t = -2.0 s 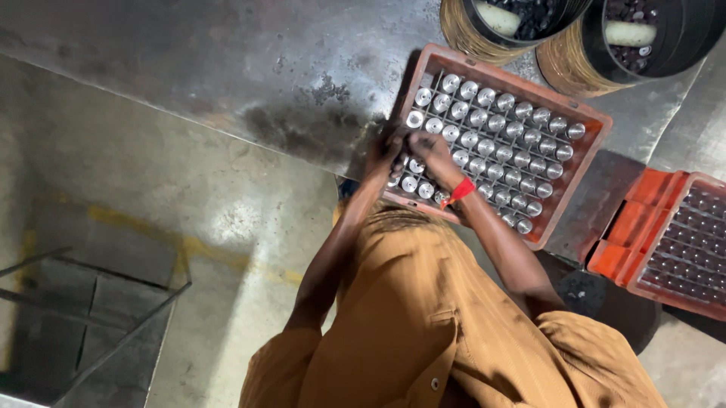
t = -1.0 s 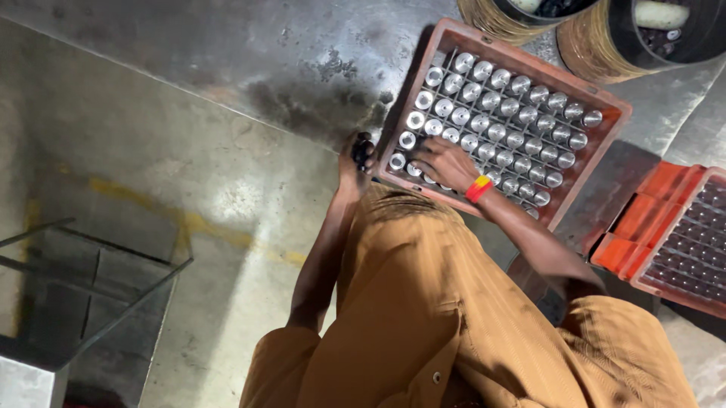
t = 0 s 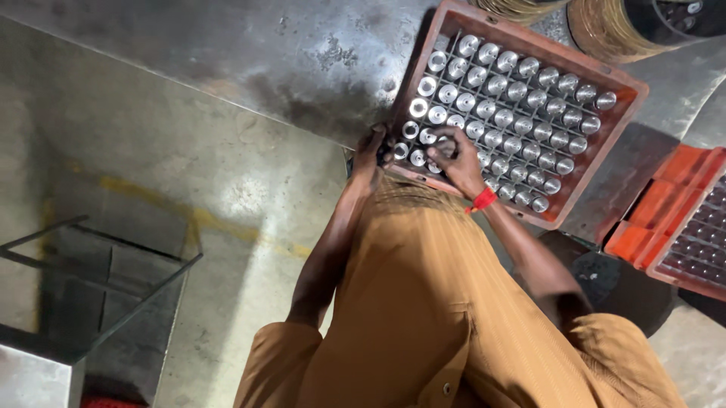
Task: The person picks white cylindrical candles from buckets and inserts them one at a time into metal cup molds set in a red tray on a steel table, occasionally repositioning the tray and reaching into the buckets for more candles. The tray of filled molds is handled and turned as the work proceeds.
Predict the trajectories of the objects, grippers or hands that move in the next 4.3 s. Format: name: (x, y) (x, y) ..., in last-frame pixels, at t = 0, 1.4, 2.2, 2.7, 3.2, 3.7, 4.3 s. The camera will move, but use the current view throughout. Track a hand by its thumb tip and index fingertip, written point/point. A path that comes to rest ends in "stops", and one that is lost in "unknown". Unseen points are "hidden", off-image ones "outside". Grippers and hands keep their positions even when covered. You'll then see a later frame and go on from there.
handful of small black caps: (382, 148) (397, 149) (392, 147) (409, 133) (397, 138) (393, 136) (412, 125)
left hand: (380, 128)/(386, 131) (395, 126)/(403, 135) (391, 125)/(397, 131) (404, 121)/(411, 132) (396, 117)/(408, 122) (388, 120)/(399, 120) (417, 117)/(417, 105)
right hand: (429, 151)/(435, 138) (427, 144)/(425, 130) (439, 130)/(434, 117) (429, 130)/(430, 123) (448, 107)/(440, 92) (459, 79)/(463, 72) (425, 120)/(422, 114)

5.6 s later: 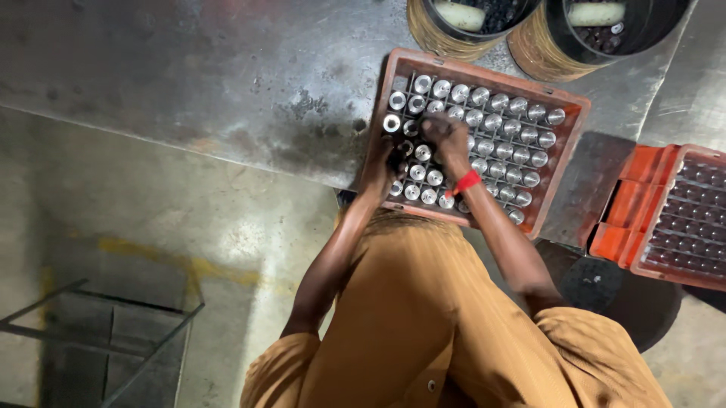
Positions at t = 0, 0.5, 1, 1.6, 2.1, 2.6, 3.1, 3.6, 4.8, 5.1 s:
handful of small black caps: hidden hidden hidden hidden hidden hidden hidden outside (416, 180) (410, 181)
left hand: (389, 145)/(390, 136) (385, 145)/(393, 143) (389, 148)/(391, 143) (385, 144)/(393, 142) (396, 150)/(393, 141) (386, 135)/(363, 118) (381, 134)/(355, 124) (375, 132)/(350, 124) (415, 154)/(435, 154) (397, 160)/(415, 163)
right hand: (426, 127)/(425, 120) (431, 102)/(439, 82) (444, 112)/(444, 107) (435, 117)/(432, 106) (435, 137)/(438, 127) (444, 114)/(445, 101) outside outside (412, 179)/(414, 173) (435, 155)/(438, 145)

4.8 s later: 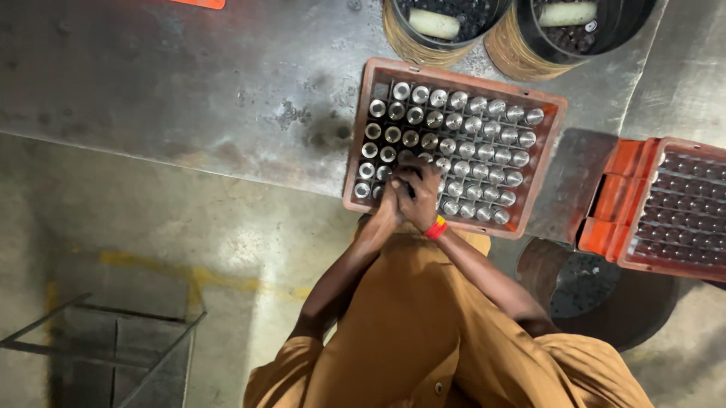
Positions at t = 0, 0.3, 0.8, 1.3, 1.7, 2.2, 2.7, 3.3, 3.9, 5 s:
handful of small black caps: (403, 184) (398, 184) (377, 187) (379, 193) (376, 192) (395, 189) (375, 191) (385, 187) (409, 188) (391, 188)
left hand: (401, 158)/(422, 157) (385, 164)/(402, 166) (372, 170)/(382, 169) (370, 177)/(383, 176) (369, 177)/(376, 179) (389, 173)/(394, 176) (370, 169)/(374, 176) (380, 172)/(388, 175) (413, 180)/(414, 168) (395, 168)/(395, 171)
right hand: (398, 184)/(399, 177) (420, 159)/(422, 148) (414, 165)/(402, 149) (415, 178)/(419, 168) (409, 177)/(402, 170) (405, 183)/(404, 174) (399, 195)/(401, 194) (421, 199)/(419, 190) (421, 184)/(417, 181) (431, 168)/(432, 157)

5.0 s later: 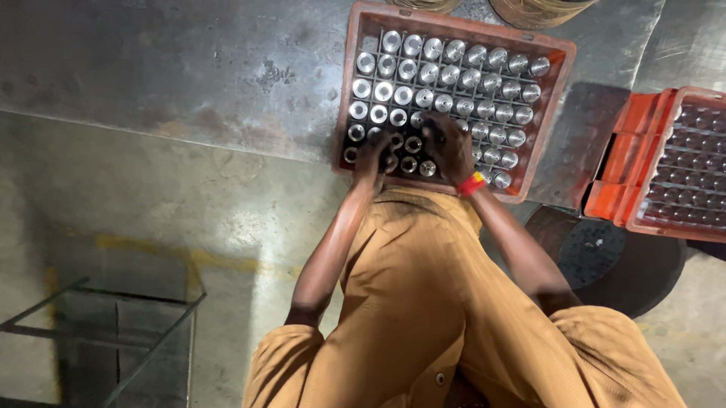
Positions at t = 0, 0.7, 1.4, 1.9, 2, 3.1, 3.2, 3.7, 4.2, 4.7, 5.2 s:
handful of small black caps: (385, 156) (395, 150) (402, 141) (379, 144) (380, 142) (384, 137) (387, 138) (390, 150) (407, 154) (393, 151) (408, 153)
left hand: (388, 134)/(389, 138) (396, 125)/(398, 137) (405, 129)/(407, 122) (376, 119)/(380, 125) (377, 118)/(384, 125) (381, 113)/(391, 121) (393, 119)/(395, 126) (387, 129)/(393, 136) (414, 143)/(422, 135) (395, 133)/(399, 134) (412, 134)/(410, 130)
right hand: (426, 132)/(428, 119) (416, 133)/(418, 125) (413, 135)/(411, 124) (426, 74)/(428, 67) (428, 73)/(426, 66) (427, 51)/(432, 39) (438, 67)/(435, 62) (429, 176)/(433, 166) (437, 158)/(437, 148) (435, 159)/(428, 145) (434, 147)/(434, 138)

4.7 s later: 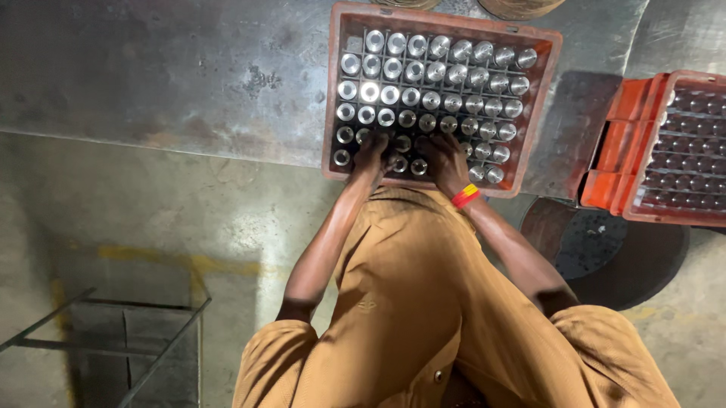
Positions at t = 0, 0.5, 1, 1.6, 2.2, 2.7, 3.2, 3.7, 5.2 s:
handful of small black caps: (386, 150) (401, 151) (389, 147) hidden hidden hidden hidden hidden hidden
handful of small black caps: hidden hidden hidden hidden hidden hidden outside outside (406, 136)
left hand: (386, 132)/(391, 132) (404, 132)/(402, 128) (392, 127)/(398, 138) (384, 128)/(386, 142) (346, 114)/(332, 106) (336, 100)/(313, 92) (338, 98)/(316, 91) (369, 77)/(351, 56) (404, 113)/(414, 116)
right hand: (428, 156)/(420, 143) (426, 144)/(426, 135) (428, 129)/(429, 116) (432, 107)/(431, 99) (433, 77)/(434, 61) outside outside outside (428, 84)/(432, 75)

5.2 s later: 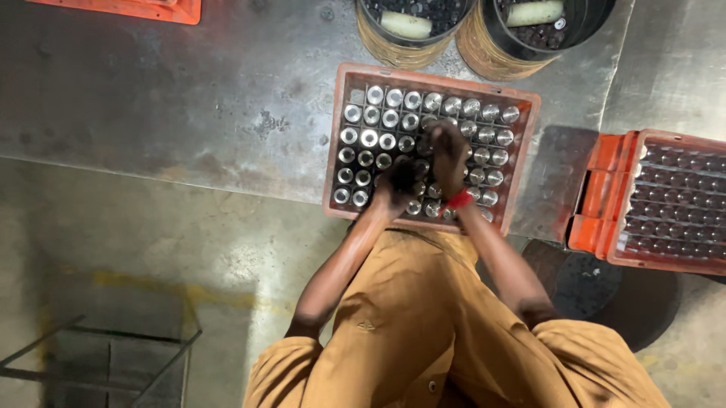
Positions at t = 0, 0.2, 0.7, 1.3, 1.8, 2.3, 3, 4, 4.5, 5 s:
handful of small black caps: (403, 177) (391, 177) (402, 164) (388, 171) (404, 164) (413, 170) (378, 173) (393, 180) (400, 174) (393, 180)
left hand: (401, 156)/(410, 159) (390, 160)/(401, 159) (402, 152)/(406, 146) (388, 153)/(398, 151) (403, 152)/(404, 147) (414, 159)/(422, 162) (373, 155)/(386, 162) (390, 162)/(402, 168) (402, 159)/(409, 153) (390, 161)/(400, 167)
right hand: (423, 132)/(426, 124) (435, 120)/(433, 112) (416, 144)/(419, 137) (429, 101)/(427, 92) (418, 144)/(412, 142) (426, 154)/(416, 157) (456, 109)/(459, 99) (443, 133)/(448, 126) (439, 137)/(446, 124) (445, 154)/(445, 148)

